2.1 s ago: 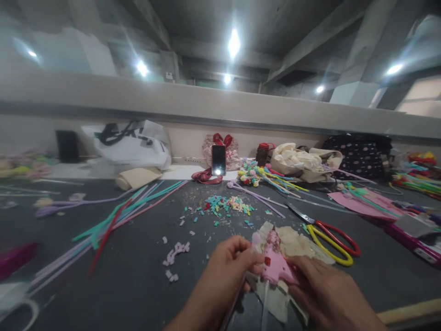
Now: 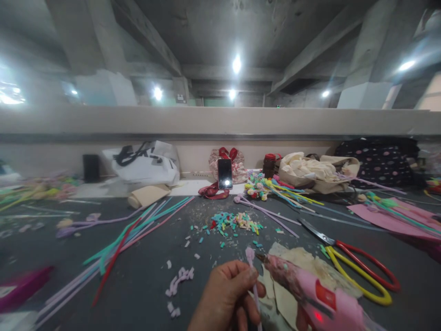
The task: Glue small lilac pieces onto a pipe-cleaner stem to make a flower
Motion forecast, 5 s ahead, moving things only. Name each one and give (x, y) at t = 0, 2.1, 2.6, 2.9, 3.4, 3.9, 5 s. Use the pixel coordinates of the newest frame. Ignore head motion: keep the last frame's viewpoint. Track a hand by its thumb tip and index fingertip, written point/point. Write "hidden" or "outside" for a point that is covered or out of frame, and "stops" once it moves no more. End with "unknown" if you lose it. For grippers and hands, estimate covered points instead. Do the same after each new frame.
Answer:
pink hot glue gun: hidden hidden (311, 291) (290, 264) stops
lilac pipe-cleaner stem with flower head: (254, 283) (256, 287) (195, 295) (171, 325) outside outside (216, 311)
small lilac pipe-cleaner piece: hidden hidden (209, 317) (209, 317) (210, 301) (211, 286) (215, 285)
left hand: (257, 269)/(258, 289) (262, 272)/(262, 293) (203, 270)/(204, 289) (183, 293)/(184, 312) (181, 305)/outside (188, 303)/outside (220, 303)/(218, 319)

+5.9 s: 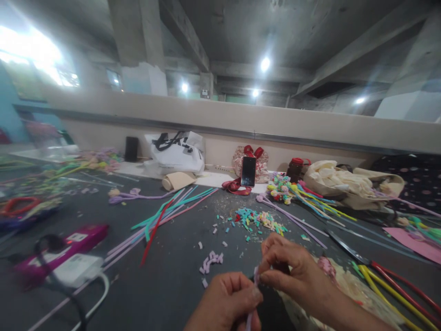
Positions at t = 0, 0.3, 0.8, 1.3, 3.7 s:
left hand: (260, 290)/(255, 304) (262, 290)/(255, 303) (254, 283)/(251, 298) (255, 298)/(257, 320) (260, 298)/(248, 311)
right hand: (261, 278)/(264, 283) (261, 276)/(262, 281) (275, 256)/(264, 256) (275, 304)/(255, 264) (267, 281)/(252, 263)

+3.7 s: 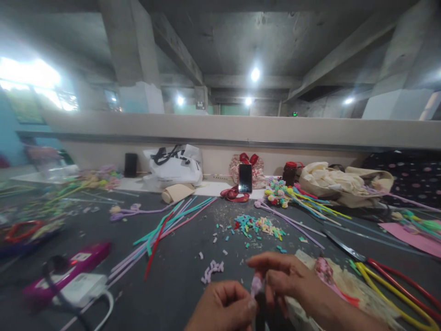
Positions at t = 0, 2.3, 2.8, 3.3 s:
pink hot glue gun: (329, 280) (329, 280) (342, 298) (400, 260)
lilac pipe-cleaner stem with flower head: (253, 300) hidden (312, 315) (306, 307)
right hand: (262, 282)/(249, 268) (356, 310)/(354, 314) outside (416, 282)/(419, 308)

